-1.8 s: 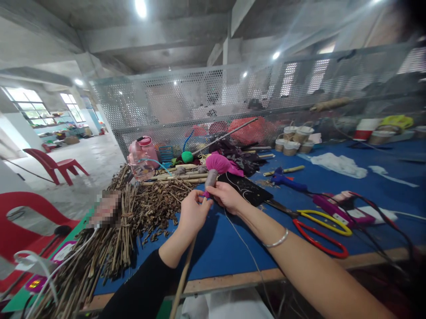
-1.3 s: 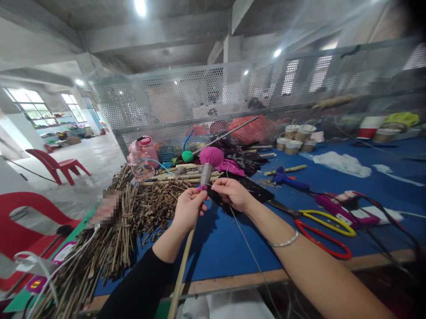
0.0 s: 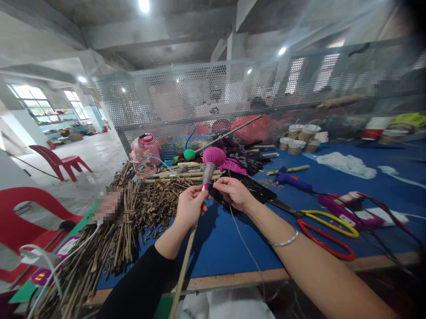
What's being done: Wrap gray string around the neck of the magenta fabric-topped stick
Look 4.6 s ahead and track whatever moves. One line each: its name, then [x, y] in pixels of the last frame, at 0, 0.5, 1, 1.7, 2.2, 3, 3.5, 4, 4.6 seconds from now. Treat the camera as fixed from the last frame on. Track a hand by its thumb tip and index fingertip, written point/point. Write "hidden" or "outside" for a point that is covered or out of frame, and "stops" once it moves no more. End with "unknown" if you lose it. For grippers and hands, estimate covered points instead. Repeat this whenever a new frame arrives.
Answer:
wooden stick with magenta fabric top: [193, 232] [201, 225] [192, 234] [194, 229] [195, 229] [200, 220] [196, 231] [200, 223] [193, 233]
left hand: [210, 189]/[207, 190] [212, 192]/[216, 196] [209, 190]/[205, 189] [208, 188]/[205, 187] [209, 188]/[204, 187] [208, 187]/[213, 193] [211, 191]/[209, 193] [212, 189]/[212, 196] [210, 193]/[208, 191]

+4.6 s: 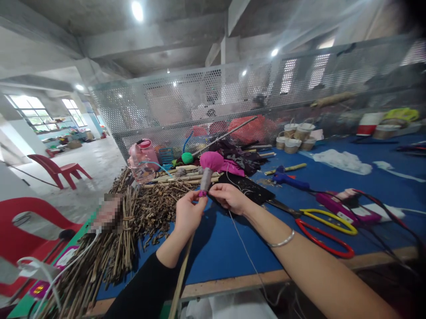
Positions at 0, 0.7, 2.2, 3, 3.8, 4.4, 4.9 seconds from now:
wooden stick with magenta fabric top: [192, 237] [202, 233] [195, 239] [198, 232] [196, 236] [195, 243] [194, 234]
left hand: [207, 196]/[206, 194] [210, 197]/[215, 204] [212, 201]/[209, 199] [208, 195]/[214, 201] [208, 194]/[206, 200] [213, 201]/[209, 194] [207, 191]/[206, 193]

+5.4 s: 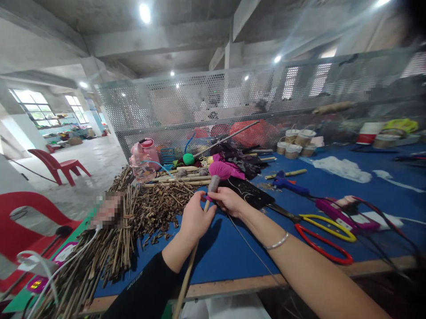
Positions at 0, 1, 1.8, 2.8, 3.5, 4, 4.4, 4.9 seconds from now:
wooden stick with magenta fabric top: [196, 245] [199, 242] [199, 234] [193, 233] [194, 233] [195, 236] [195, 234] [193, 239]
left hand: [215, 205]/[208, 194] [215, 200]/[209, 196] [213, 196]/[212, 202] [211, 196]/[214, 200] [209, 192]/[196, 185] [209, 196]/[205, 197] [208, 192]/[209, 203] [210, 195]/[207, 196]

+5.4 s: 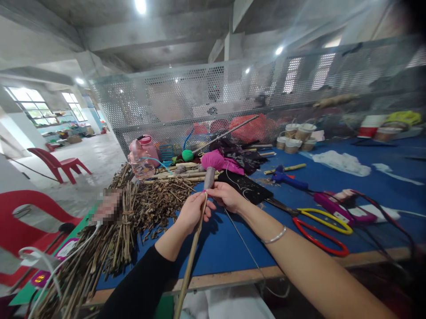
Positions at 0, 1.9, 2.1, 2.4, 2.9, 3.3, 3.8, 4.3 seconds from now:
wooden stick with magenta fabric top: [198, 230] [181, 218] [180, 218] [180, 218] [181, 216] [181, 218] [183, 219] [190, 223]
gray string: [248, 249] [221, 237] [248, 193] [255, 205] [263, 199] [261, 203] [240, 230] [226, 246]
left hand: [208, 191]/[210, 197] [185, 182]/[188, 188] [185, 181]/[188, 188] [185, 181]/[189, 189] [185, 182]/[189, 189] [185, 184]/[189, 190] [189, 185]/[193, 192] [206, 181]/[208, 189]
right hand: [205, 190]/[208, 191] [220, 171]/[224, 170] [213, 149]/[215, 153] [208, 120]/[210, 122] [219, 108]/[223, 112] [217, 106]/[224, 110] [257, 239]/[240, 211] [211, 194]/[202, 181]

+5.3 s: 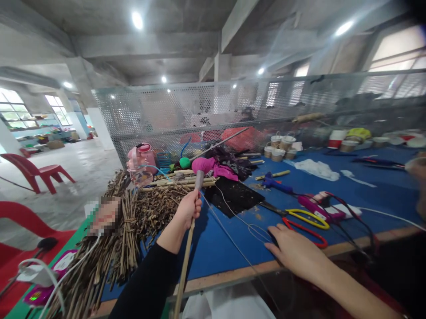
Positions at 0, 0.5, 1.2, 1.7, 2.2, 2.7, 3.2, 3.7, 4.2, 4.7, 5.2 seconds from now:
wooden stick with magenta fabric top: [191, 230] [194, 229] [197, 223] [206, 226] [206, 231] [205, 234] [205, 235] [205, 227] [204, 233] [208, 228] [202, 233]
gray string: [256, 232] [230, 244] [235, 244] [238, 246] [240, 242] [239, 243] [239, 240] [239, 239] [239, 237] [237, 240] [235, 242]
left hand: [198, 188]/[200, 196] [204, 189]/[203, 199] [200, 189]/[203, 198] [210, 192]/[214, 203] [214, 194]/[214, 201] [218, 197]/[212, 198] [217, 197]/[210, 196] [215, 194]/[215, 199] [214, 193]/[214, 198] [215, 194]/[217, 199] [212, 192]/[208, 193]
right hand: [270, 240]/[268, 237] [237, 249]/[242, 255] [203, 194]/[207, 197] [213, 193]/[209, 193] [216, 191]/[210, 190] [213, 190]/[212, 191] [211, 190]/[212, 193] [215, 188]/[212, 191] [215, 189]/[214, 191] [217, 188]/[212, 188] [211, 188]/[214, 192]

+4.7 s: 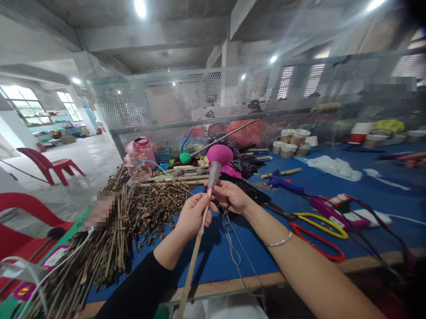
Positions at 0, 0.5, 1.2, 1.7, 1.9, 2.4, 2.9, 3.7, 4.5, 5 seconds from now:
wooden stick with magenta fabric top: [200, 232] [194, 236] [194, 233] [193, 242] [200, 238] [197, 238] [196, 234] [192, 234] [196, 236] [203, 227]
left hand: [211, 194]/[213, 199] [207, 192]/[205, 192] [209, 193]/[215, 199] [211, 196]/[209, 192] [210, 194]/[212, 199] [210, 198]/[207, 195] [208, 193]/[205, 192] [208, 192]/[203, 193] [213, 200]/[204, 195] [211, 193]/[210, 200]

